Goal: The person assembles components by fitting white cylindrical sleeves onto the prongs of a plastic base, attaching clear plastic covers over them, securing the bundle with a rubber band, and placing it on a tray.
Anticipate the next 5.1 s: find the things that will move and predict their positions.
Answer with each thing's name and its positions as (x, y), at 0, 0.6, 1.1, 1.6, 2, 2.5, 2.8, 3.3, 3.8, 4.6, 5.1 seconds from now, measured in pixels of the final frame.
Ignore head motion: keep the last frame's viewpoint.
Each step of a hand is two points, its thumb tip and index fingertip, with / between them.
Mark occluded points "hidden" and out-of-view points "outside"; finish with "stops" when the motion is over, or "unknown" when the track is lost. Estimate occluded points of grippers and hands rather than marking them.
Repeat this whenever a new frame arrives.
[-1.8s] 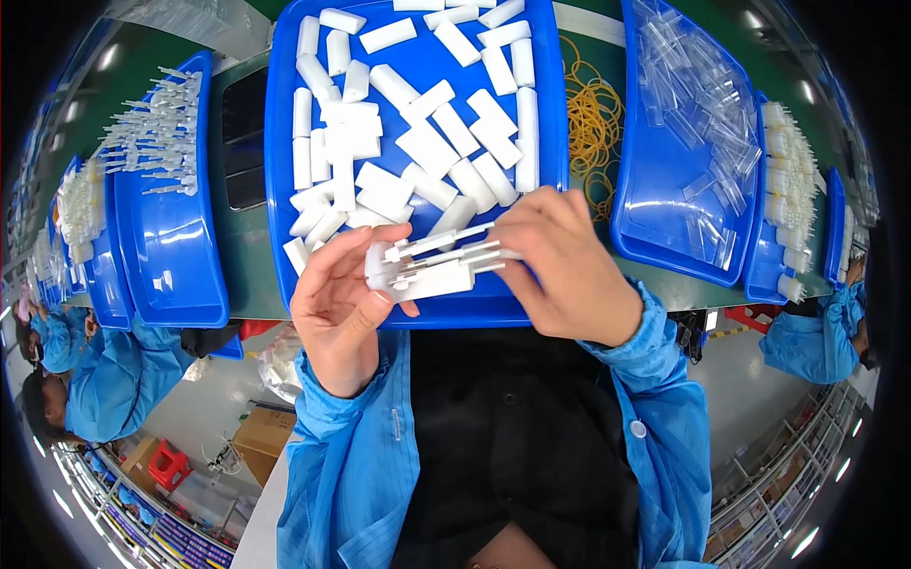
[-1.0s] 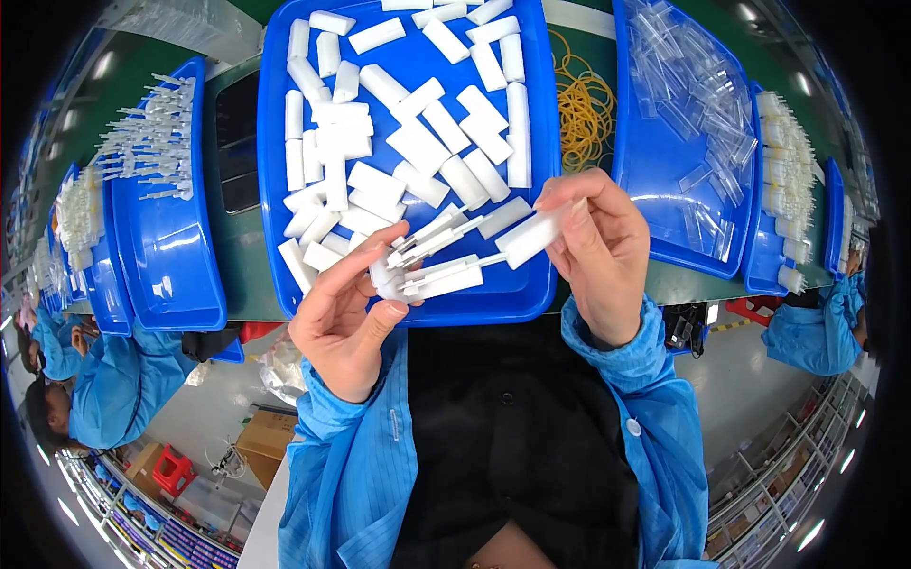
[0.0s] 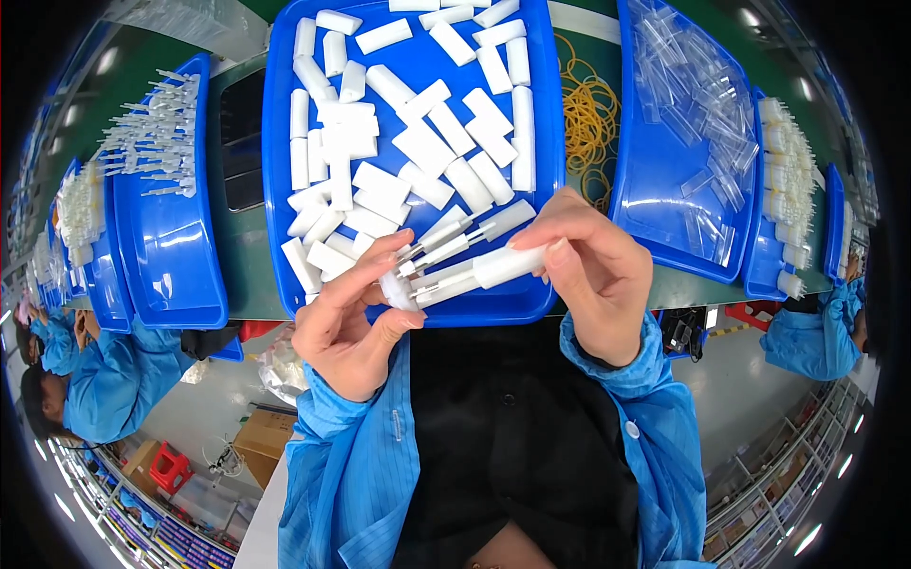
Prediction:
white pronged plastic base: (401, 286) (407, 281) (367, 256) (399, 271) (405, 279) (400, 275) (423, 283) (423, 286) (364, 263) (394, 272) (389, 275)
white cylindrical sleeve: (508, 263) (460, 286) (413, 260) (449, 271) (457, 278) hidden hidden hidden hidden hidden hidden
white cylindrical sleeve: (507, 220) (507, 220) (506, 226) (560, 233) (543, 234) (535, 233) (518, 246) (464, 293) (410, 263) (447, 274) (442, 278)
white cylindrical sleeve: (491, 178) (491, 178) (491, 178) (491, 178) (491, 178) (491, 178) (491, 178) (491, 178) (481, 175) (543, 224) (534, 232)
left hand: (424, 322)/(387, 258) (433, 321)/(399, 250) (360, 275)/(352, 217) (412, 307)/(391, 254) (423, 312)/(381, 251) (423, 305)/(381, 255) (443, 315)/(405, 266) (440, 322)/(412, 263) (366, 289)/(349, 223) (416, 299)/(387, 239) (414, 310)/(377, 241)
right hand: (542, 252)/(525, 238) (507, 278)/(513, 253) (520, 245)/(519, 218) (579, 235)/(567, 221) (571, 227)/(552, 206) (568, 220)/(543, 208) (548, 232)/(523, 222) (503, 291)/(510, 271) (491, 213)/(506, 185) (575, 217)/(574, 196) (570, 218)/(559, 196)

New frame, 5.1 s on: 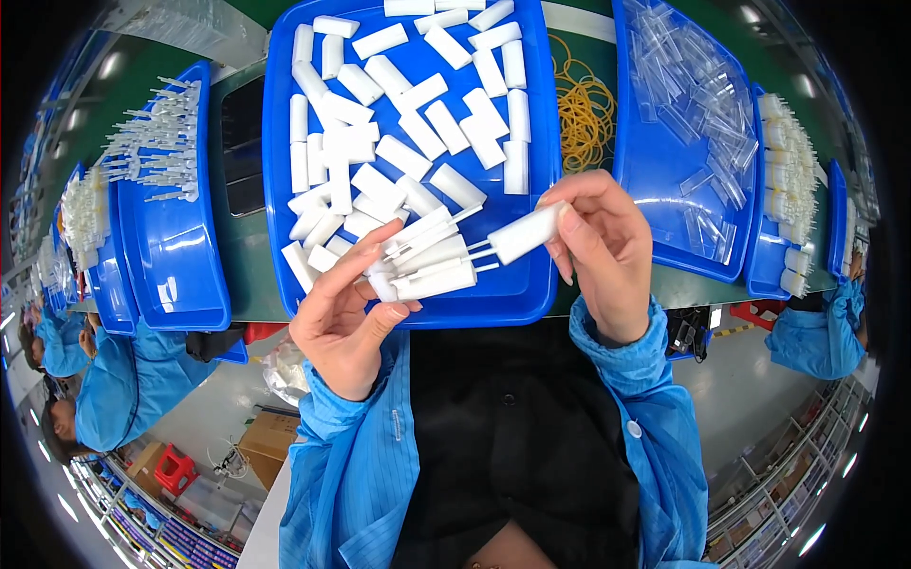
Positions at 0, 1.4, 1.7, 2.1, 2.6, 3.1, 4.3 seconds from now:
white pronged plastic base: (384, 277) (419, 287) (348, 262) (353, 268) (379, 266) (399, 268) (425, 284)
white cylindrical sleeve: (527, 233) (456, 293) (387, 265) (391, 270) (425, 270) hidden hidden
white cylindrical sleeve: (457, 188) (457, 188) (457, 188) (464, 199) (532, 239) (516, 243) (495, 254)
left hand: (409, 312)/(373, 245) (449, 327)/(417, 263) (353, 291)/(332, 233) (328, 280)/(332, 242) (383, 284)/(368, 242) (416, 296)/(393, 250) (443, 311)/(420, 261)
right hand: (563, 219)/(553, 197) (495, 298)/(493, 269) (494, 222)/(505, 189) (481, 217)/(486, 194) (565, 214)/(557, 206) (566, 201)/(522, 204) (526, 235)/(509, 221)

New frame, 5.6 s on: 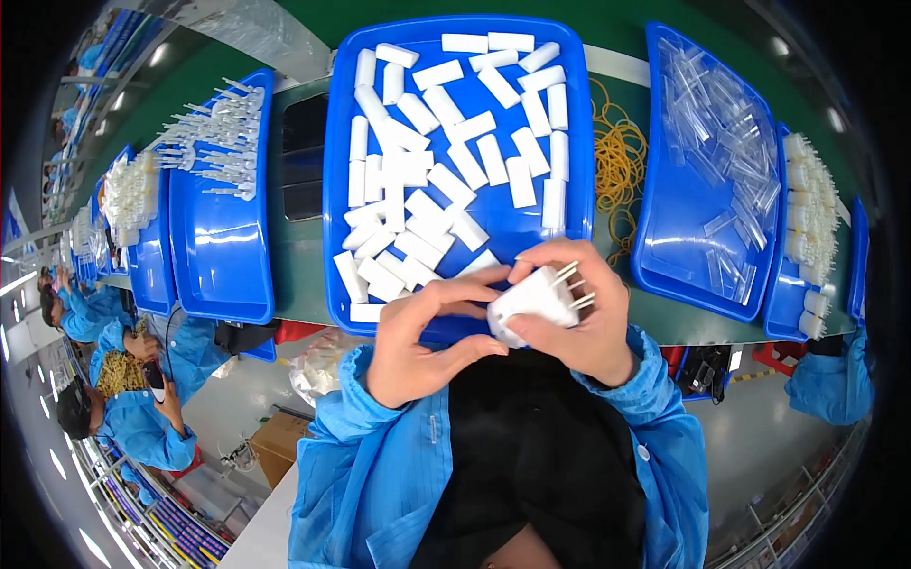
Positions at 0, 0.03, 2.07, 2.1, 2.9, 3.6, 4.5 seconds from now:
white pronged plastic base: (510, 319) (513, 317) (483, 290) (479, 288) (494, 293) (491, 287) (487, 265)
clear plastic cover: hidden hidden (732, 264) (732, 264) (668, 290) (643, 277) (587, 287)
left hand: (490, 344)/(477, 294) (466, 322)/(454, 282) (485, 327)/(481, 259) (475, 314)/(472, 254) (489, 314)/(486, 252) (496, 324)/(491, 267) (516, 315)/(519, 277)
right hand: (512, 329)/(529, 259) (516, 324)/(534, 256) (621, 285)/(647, 232) (647, 265)/(674, 225) (658, 296)/(652, 274) (647, 287)/(638, 259) (585, 307)/(595, 285)

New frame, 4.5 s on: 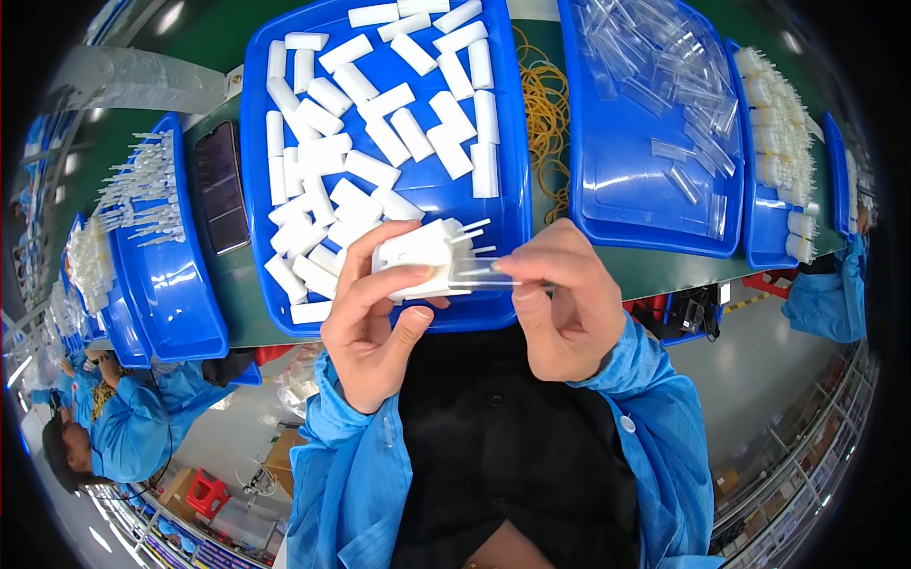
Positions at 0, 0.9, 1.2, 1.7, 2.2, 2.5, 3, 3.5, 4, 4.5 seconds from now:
white pronged plastic base: (389, 265) (378, 289) (383, 290) (405, 303) (413, 292) (405, 284) (374, 267) (388, 274) (380, 287) (380, 296)
clear plastic cover: (487, 273) (466, 289) (483, 285) (480, 300) (468, 302) (460, 293) (428, 267) (443, 286) hidden hidden
clear plastic cover: (685, 185) (685, 185) (685, 185) (685, 185) (685, 185) (690, 175) (696, 164) (691, 185) (626, 235) (556, 263)
left hand: (434, 311)/(428, 269) (392, 312)/(383, 262) (410, 330)/(374, 250) (425, 345)/(403, 261) (435, 324)/(421, 249) (423, 317)/(409, 240) (366, 289)/(378, 223) (388, 297)/(388, 238) (371, 311)/(381, 257) (378, 333)/(375, 278)
right hand: (512, 286)/(514, 260) (522, 285)/(499, 264) (522, 292)/(512, 263) (505, 303)/(504, 273) (495, 309)/(501, 272) (638, 203)/(651, 164) (697, 183)/(714, 168) (677, 164)/(689, 154) (655, 233)/(656, 212) (598, 257)/(583, 216)

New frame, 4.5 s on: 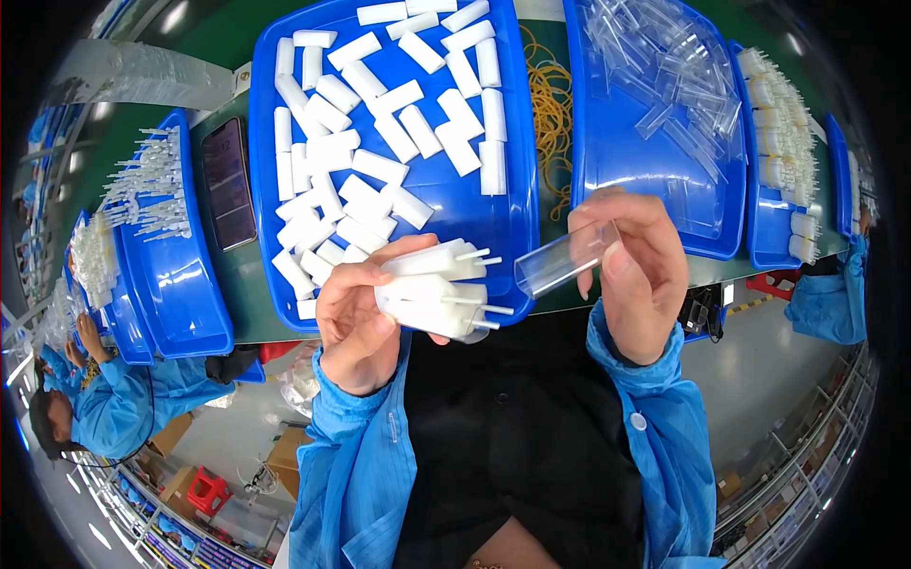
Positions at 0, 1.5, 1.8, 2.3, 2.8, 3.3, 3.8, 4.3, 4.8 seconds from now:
white pronged plastic base: (389, 292) (394, 292) (403, 289) (401, 272) (395, 284) (392, 282) (403, 282) (408, 297) (426, 294)
clear plastic cover: (565, 257) (576, 250) (530, 258) (509, 265) (495, 269) (489, 276) (506, 266) (500, 288) (495, 289)
left hand: (386, 329)/(384, 273) (430, 339)/(398, 276) (445, 334)/(411, 275) (456, 312)/(439, 273) (454, 315)/(444, 296) (453, 307)/(443, 285) (425, 315)/(395, 243) (436, 349)/(413, 253) (449, 348)/(433, 252)
right hand: (606, 253)/(591, 213) (609, 244)/(596, 212) (576, 253)/(566, 225) (539, 273)/(552, 245) (533, 269)/(524, 242) (529, 272)/(523, 250) (540, 262)/(533, 236) (525, 304)/(526, 270) (513, 319)/(523, 280)

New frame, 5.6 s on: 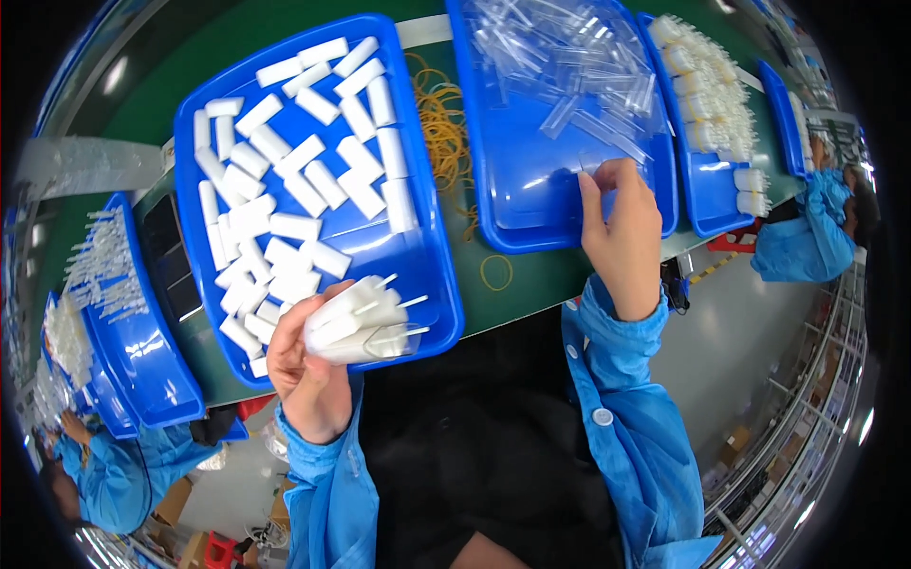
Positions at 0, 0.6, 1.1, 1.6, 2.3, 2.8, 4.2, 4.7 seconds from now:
white pronged plastic base: (320, 334) (342, 333) (331, 316) (318, 328) (325, 314) (336, 326) (335, 343) (346, 327)
clear plastic cover: (589, 178) (429, 304) (406, 302) (391, 314) (378, 313) (401, 301) (403, 346) hidden
clear plastic cover: (559, 117) (559, 117) (559, 117) (559, 117) (559, 117) (559, 117) (569, 142) (473, 284)
left hand: (313, 367)/(309, 291) (370, 375)/(346, 340) (350, 345)/(354, 322) (379, 345)/(372, 330) (358, 341)/(350, 316) (357, 351)/(328, 295) (319, 368)/(327, 296) (364, 359)/(348, 309)
right hand: (582, 184)/(600, 179) (476, 306)/(470, 277) (445, 307)/(453, 282) (436, 310)/(429, 286) (440, 297)/(441, 273) (451, 285)/(440, 258) (559, 153)/(576, 144) (509, 274)/(509, 249)

